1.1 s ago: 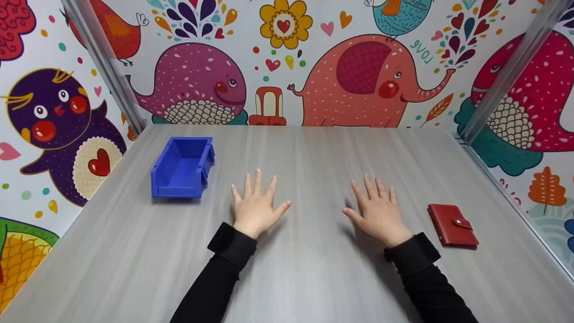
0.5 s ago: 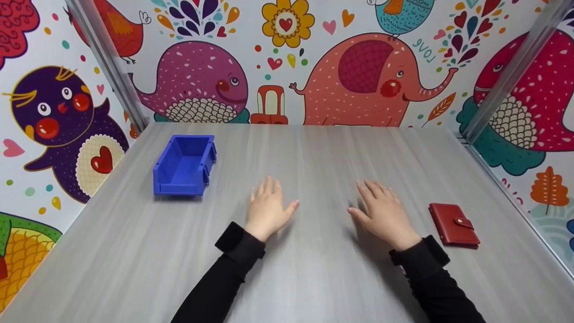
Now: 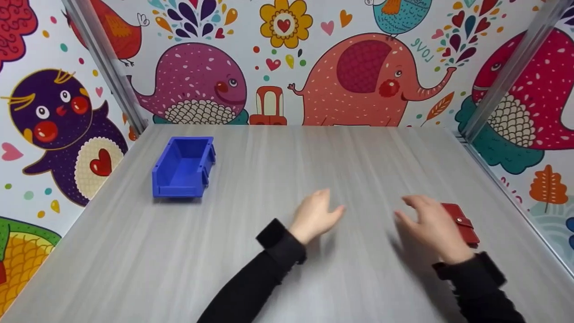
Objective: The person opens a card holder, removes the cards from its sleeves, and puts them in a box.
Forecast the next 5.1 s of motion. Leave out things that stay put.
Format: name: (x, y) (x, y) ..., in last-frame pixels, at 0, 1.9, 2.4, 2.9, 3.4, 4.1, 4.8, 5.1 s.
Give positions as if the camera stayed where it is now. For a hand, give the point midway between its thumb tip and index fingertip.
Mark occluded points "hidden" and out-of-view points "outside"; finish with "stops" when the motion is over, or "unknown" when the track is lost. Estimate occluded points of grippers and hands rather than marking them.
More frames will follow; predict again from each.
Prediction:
red leather card holder: (460, 223) (451, 224) (448, 225) (447, 229) (444, 232) (440, 229) (418, 219) (397, 211)
right hand: (399, 211) (465, 230) (461, 232) (459, 235) (457, 236) (452, 233) (428, 224) (409, 216)

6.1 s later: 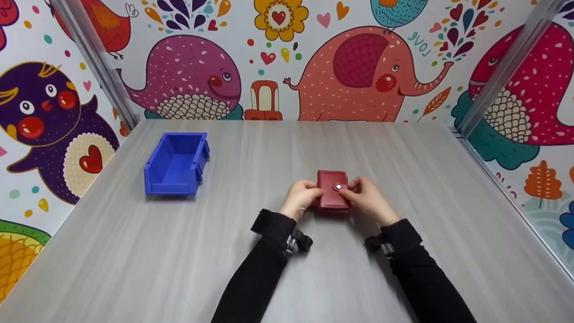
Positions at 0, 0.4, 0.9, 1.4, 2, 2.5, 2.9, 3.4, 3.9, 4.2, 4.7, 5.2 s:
red leather card holder: (333, 190) (318, 187) (311, 190) (308, 194) stops
left hand: (324, 195) (309, 193) (300, 197) (295, 200) stops
right hand: (345, 194) (332, 192) (324, 193) (323, 199) (323, 199) (322, 195) (315, 194) (312, 194) (315, 193) stops

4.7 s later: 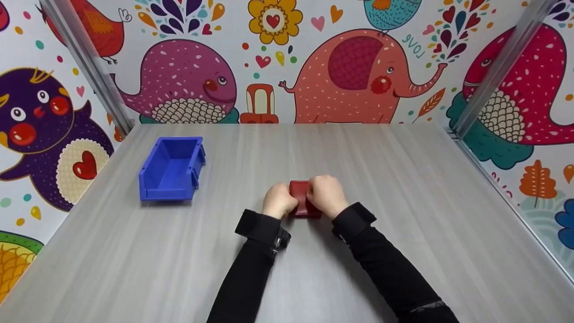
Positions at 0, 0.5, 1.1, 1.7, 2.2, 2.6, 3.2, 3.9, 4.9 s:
red leather card holder: (303, 199) (304, 198) (305, 198) (305, 198) (305, 199) (305, 199) (305, 200) (311, 196) (312, 191)
left hand: (292, 204) (292, 204) (293, 205) (293, 205) (293, 205) (293, 205) (292, 204) (306, 196) (312, 202)
right hand: (313, 198) (314, 195) (322, 193) (332, 197) (337, 200) (337, 203) stops

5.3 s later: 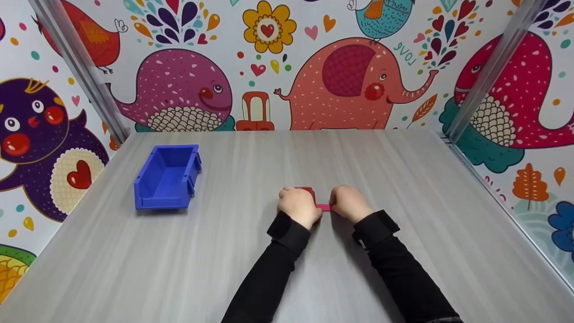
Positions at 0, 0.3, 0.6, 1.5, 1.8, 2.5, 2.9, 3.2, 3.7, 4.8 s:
red leather card holder: (309, 196) (309, 195) (309, 198) (298, 206) (296, 207) (290, 205) stops
left hand: (310, 210) (309, 210) (307, 209) (295, 205) (289, 203) (273, 206) (262, 211) (259, 215) (254, 218) (253, 221)

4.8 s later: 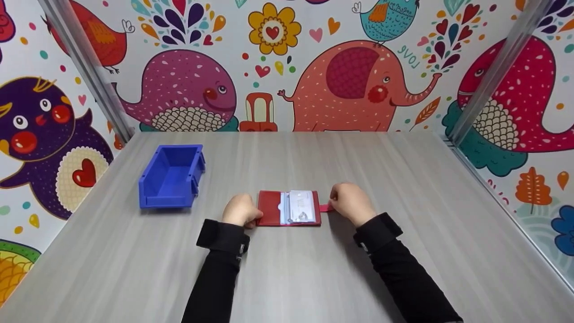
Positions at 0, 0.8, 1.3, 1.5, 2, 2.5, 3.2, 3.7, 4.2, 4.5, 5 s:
left hand: (256, 221) (256, 221) (255, 221) (255, 220) (256, 217) (268, 197) (287, 200) (287, 206) stops
right hand: (332, 204) (310, 211) (312, 218) stops

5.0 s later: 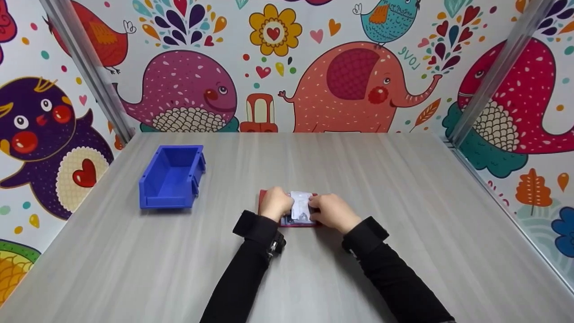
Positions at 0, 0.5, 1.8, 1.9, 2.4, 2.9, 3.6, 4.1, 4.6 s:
white printed card: (301, 206) (301, 206) (300, 206) (300, 206) (298, 206) (291, 206) (285, 205) (281, 205) (278, 204)
left hand: (286, 206) (287, 206) (288, 206) (287, 207) (285, 206) (280, 205) (274, 205) (271, 205) (267, 202)

